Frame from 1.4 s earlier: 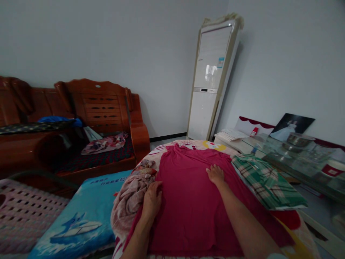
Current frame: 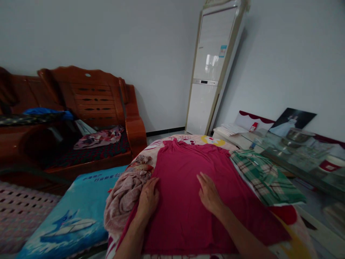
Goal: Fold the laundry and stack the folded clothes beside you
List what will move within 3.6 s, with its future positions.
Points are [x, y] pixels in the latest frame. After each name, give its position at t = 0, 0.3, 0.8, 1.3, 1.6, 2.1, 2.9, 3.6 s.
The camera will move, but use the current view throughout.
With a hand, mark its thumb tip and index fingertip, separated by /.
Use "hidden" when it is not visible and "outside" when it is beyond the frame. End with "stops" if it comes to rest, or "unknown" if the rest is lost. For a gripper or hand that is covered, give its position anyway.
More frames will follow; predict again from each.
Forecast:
left hand: [154, 190]/[159, 179] [155, 190]/[160, 180] [157, 188]/[160, 180] [156, 189]/[161, 180] [180, 216]/[182, 216] [184, 243]/[189, 245] [185, 223]/[189, 207] [142, 207]/[144, 188]
right hand: [203, 189]/[197, 175] [231, 214]/[223, 194] [242, 231]/[231, 209] [241, 239]/[228, 221] [220, 242]/[217, 244] [225, 240]/[219, 244] [218, 238]/[219, 244] [197, 238]/[197, 243]

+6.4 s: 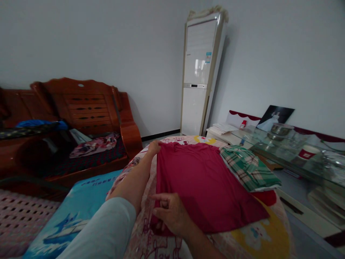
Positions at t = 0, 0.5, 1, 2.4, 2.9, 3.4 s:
magenta T-shirt: [199, 185] [204, 186] [205, 188] [194, 187] [191, 189] [190, 186]
left hand: [160, 147]/[164, 144] [182, 155]/[186, 151] [182, 157]/[188, 153] [162, 155]/[164, 150] [174, 158]/[174, 150] [184, 174]/[182, 166]
right hand: [151, 212]/[150, 199] [191, 218]/[186, 205] [200, 222]/[194, 209] [151, 231]/[151, 232] [171, 220]/[169, 223] [246, 204]/[243, 204]

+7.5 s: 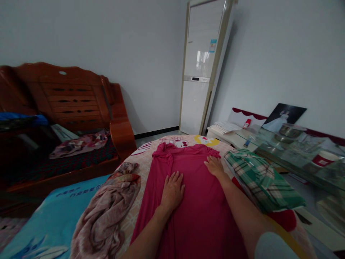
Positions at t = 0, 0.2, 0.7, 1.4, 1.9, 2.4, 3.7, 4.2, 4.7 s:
magenta T-shirt: [191, 198] [191, 196] [191, 197] [192, 204] [189, 200] [189, 200] [186, 193] [183, 194] [186, 203]
right hand: [202, 162]/[203, 158] [193, 163]/[192, 159] [210, 162]/[207, 160] [231, 182]/[225, 180] [265, 220]/[260, 216] [259, 220]/[259, 220] [249, 228]/[244, 225] [248, 229]/[243, 224] [200, 246]/[194, 236]

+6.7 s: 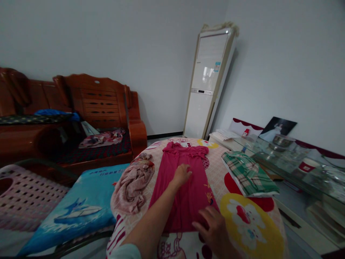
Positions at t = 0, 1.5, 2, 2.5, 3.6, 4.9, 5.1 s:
left hand: [189, 173]/[190, 168] [179, 158]/[180, 154] [178, 155]/[179, 152] unknown
right hand: [196, 221]/[199, 214] [191, 215]/[190, 222] [181, 220]/[181, 223] [185, 212]/[188, 220] [217, 207]/[219, 214] [226, 220]/[222, 216] [227, 221]/[222, 218]

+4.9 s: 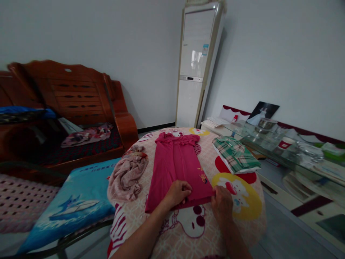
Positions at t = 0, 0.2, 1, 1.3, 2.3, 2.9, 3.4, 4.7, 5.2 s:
magenta T-shirt: [177, 169] [177, 169] [176, 168] [177, 170] [178, 154] [177, 153] [187, 172] [183, 171] [183, 171]
left hand: [190, 192]/[192, 191] [189, 194]/[192, 193] [191, 197]/[192, 180] [178, 208]/[178, 201] unknown
right hand: [216, 195]/[212, 192] [217, 196]/[213, 194] [198, 186]/[194, 178] [203, 206]/[193, 199] [190, 148]/[187, 148] [197, 168]/[193, 168] [219, 194]/[213, 197] [195, 144]/[195, 145] [193, 143]/[194, 144]

